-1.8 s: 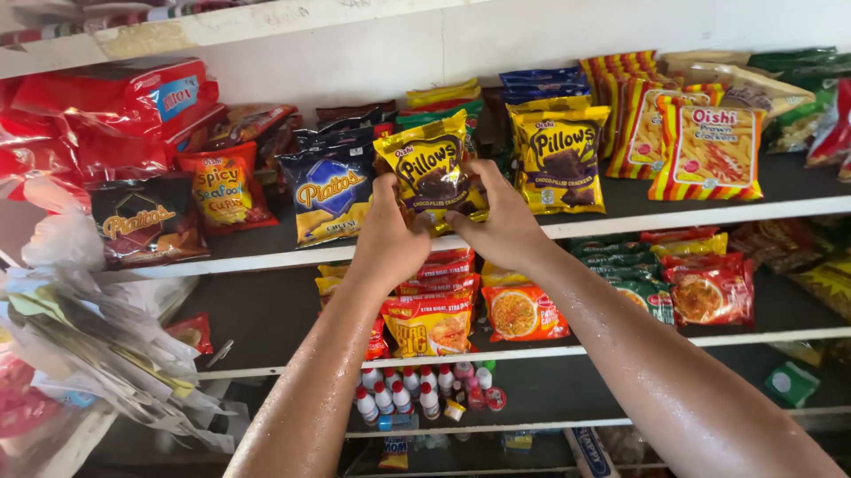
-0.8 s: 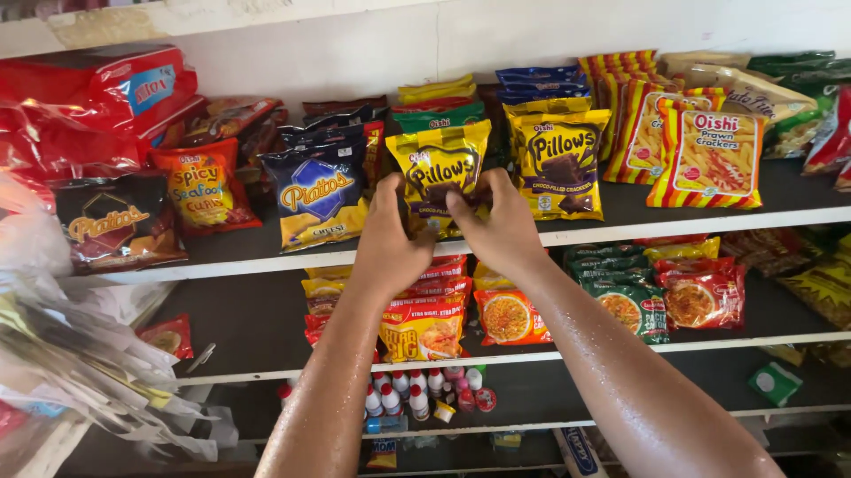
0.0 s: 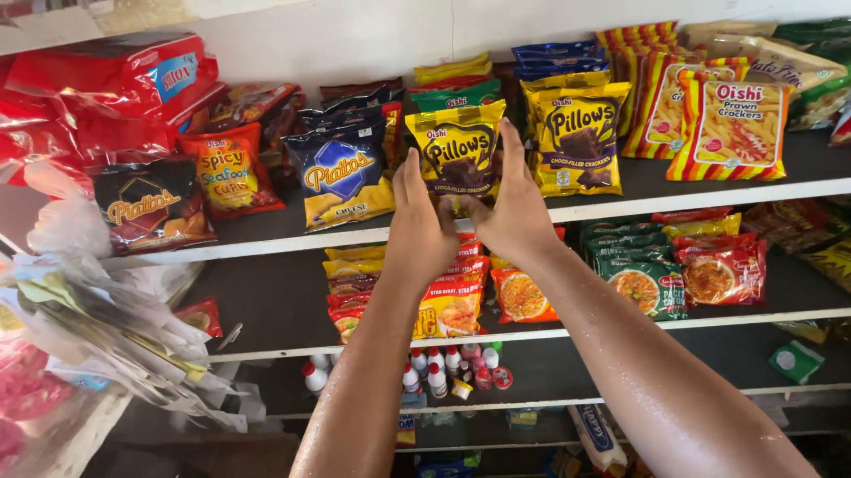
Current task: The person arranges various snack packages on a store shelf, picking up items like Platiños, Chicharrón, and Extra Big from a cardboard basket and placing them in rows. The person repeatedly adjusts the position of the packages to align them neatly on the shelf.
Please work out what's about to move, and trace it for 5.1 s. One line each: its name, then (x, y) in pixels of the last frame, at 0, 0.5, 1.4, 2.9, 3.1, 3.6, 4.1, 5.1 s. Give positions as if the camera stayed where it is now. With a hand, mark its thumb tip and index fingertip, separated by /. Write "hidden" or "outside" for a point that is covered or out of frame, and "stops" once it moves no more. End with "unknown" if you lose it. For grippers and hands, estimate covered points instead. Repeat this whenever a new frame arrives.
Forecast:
yellow Pillows snack bag: (459, 155) (456, 150) (451, 141) (347, 181) stops
blue Piattos cheese bag: (340, 177) (340, 177) (340, 177) (277, 191) (274, 180) stops
left hand: (443, 200)/(410, 149) (445, 212)/(446, 166) (442, 205)/(431, 166) (242, 203)/(222, 180) (255, 207)/(242, 185) (258, 209)/(242, 188) (258, 211)/(237, 191) (266, 216)/(239, 193)
right hand: (465, 202)/(511, 120) (468, 207)/(472, 136) (459, 203)/(467, 131) (294, 200)/(316, 157) (283, 203)/(306, 161) (281, 209)/(309, 161) stops

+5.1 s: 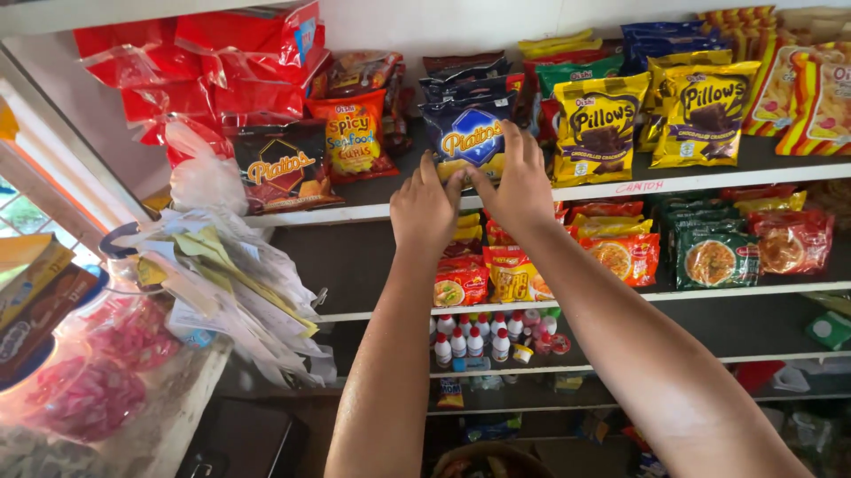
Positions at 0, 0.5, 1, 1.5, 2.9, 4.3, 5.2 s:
blue Piattos cheese bag: (472, 141) (472, 151) (390, 217) (364, 262) (386, 215) (391, 207) (365, 235)
left hand: (459, 172)/(426, 151) (456, 197)/(429, 162) (380, 264)/(347, 236) (351, 295)/(329, 277) (373, 249)/(359, 221) (372, 250)/(374, 226) (353, 300)/(353, 278)
right hand: (469, 170)/(508, 118) (474, 186)/(514, 133) (394, 255)/(422, 201) (366, 291)/(378, 263) (383, 251)/(389, 231) (388, 248)/(392, 225) (362, 304)/(360, 271)

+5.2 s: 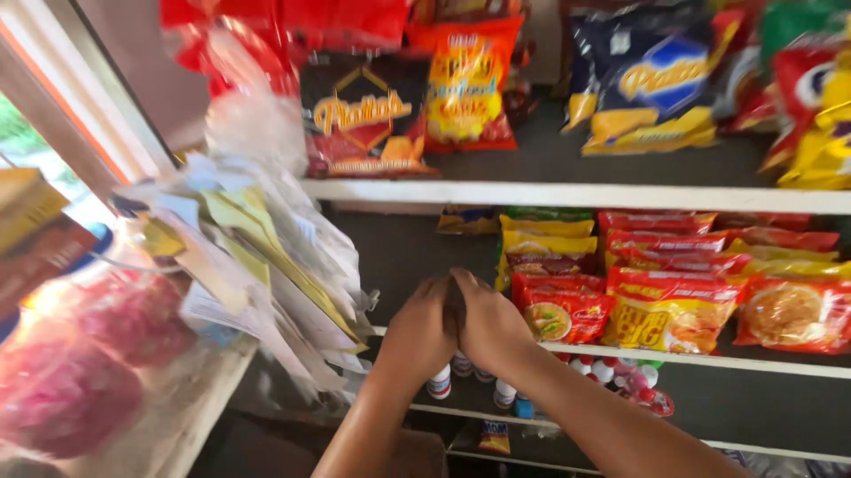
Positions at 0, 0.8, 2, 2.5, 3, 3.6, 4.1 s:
blue Piattos cheese bag: (652, 82) (662, 63) (636, 74) (636, 69) (653, 73) (633, 64) (669, 86)
left hand: (449, 307)/(448, 276) (689, 110)/(653, 47) (651, 135)/(592, 72) (656, 131)/(589, 81) (666, 145)/(602, 73) (642, 126)/(579, 63) (644, 154)/(605, 70)
right hand: (458, 313)/(456, 268) (711, 117)/(755, 36) (654, 142)/(698, 53) (647, 139)/(693, 61) (661, 148)/(714, 62) (636, 126)/(696, 41) (677, 152)/(757, 75)

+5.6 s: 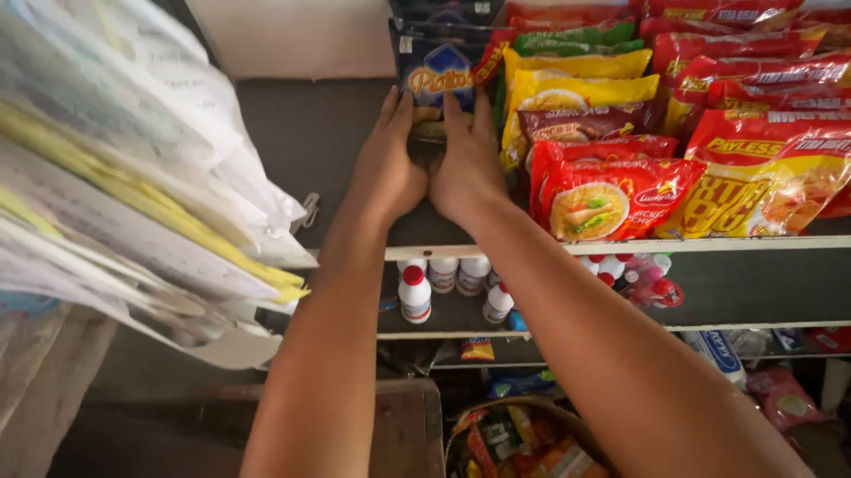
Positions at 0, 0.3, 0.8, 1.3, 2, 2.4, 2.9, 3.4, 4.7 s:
blue Piattos cheese bag: (437, 80) (439, 75) (438, 70) (437, 70) (530, 22) stops
left hand: (437, 157)/(407, 92) (428, 152)/(401, 96) (420, 151)/(401, 102) (429, 159)/(417, 111) (447, 239)/(450, 206) (645, 241)/(651, 147) outside outside unknown
right hand: (443, 160)/(451, 87) (435, 151)/(454, 79) (444, 143)/(444, 100) (439, 156)/(445, 105) (459, 225)/(456, 190) (632, 224)/(614, 145) outside outside unknown

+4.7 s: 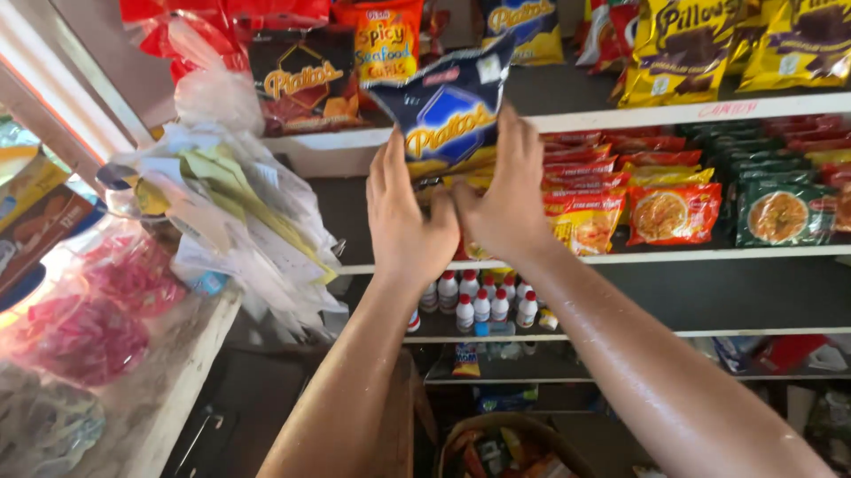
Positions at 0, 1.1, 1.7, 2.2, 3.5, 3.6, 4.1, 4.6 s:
blue Piattos cheese bag: (445, 122) (411, 206) (413, 187) (411, 183) (395, 178) stops
left hand: (437, 192)/(393, 129) (406, 245)/(384, 204) (408, 228)/(397, 192) (404, 231)/(397, 191) (413, 260)/(406, 224) (421, 250)/(413, 208) (495, 100)/(482, 60) (505, 63)/(477, 16)
right hand: (463, 183)/(506, 100) (416, 241)/(440, 199) (421, 228)/(433, 180) (415, 237)/(422, 192) (430, 253)/(425, 223) (441, 243)/(436, 209) (511, 93)/(524, 60) (514, 69)/(569, 16)

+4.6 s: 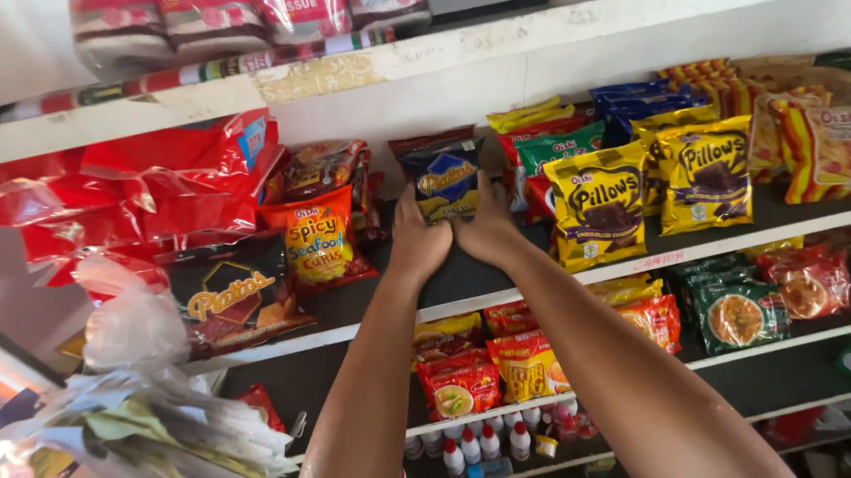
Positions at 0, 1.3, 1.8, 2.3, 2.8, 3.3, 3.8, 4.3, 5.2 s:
blue Piattos cheese bag: (444, 178) (396, 295) (352, 436) (351, 408) (355, 401) (346, 404) (341, 407) (330, 421) (330, 421)
left hand: (442, 218)/(406, 181) (413, 355)/(331, 288) (376, 462)/(316, 413) (381, 438)/(337, 393) (386, 430)/(350, 378) (382, 425)/(351, 379) (377, 428)/(351, 383) (388, 433)/(361, 397) (421, 319)/(406, 274)
right hand: (451, 219)/(488, 167) (432, 332)/(453, 251) (398, 441)/(412, 373) (393, 430)/(409, 368) (395, 421)/(410, 360) (401, 420)/(393, 380) (394, 420)/(393, 369) (396, 430)/(388, 393) (440, 302)/(446, 256)

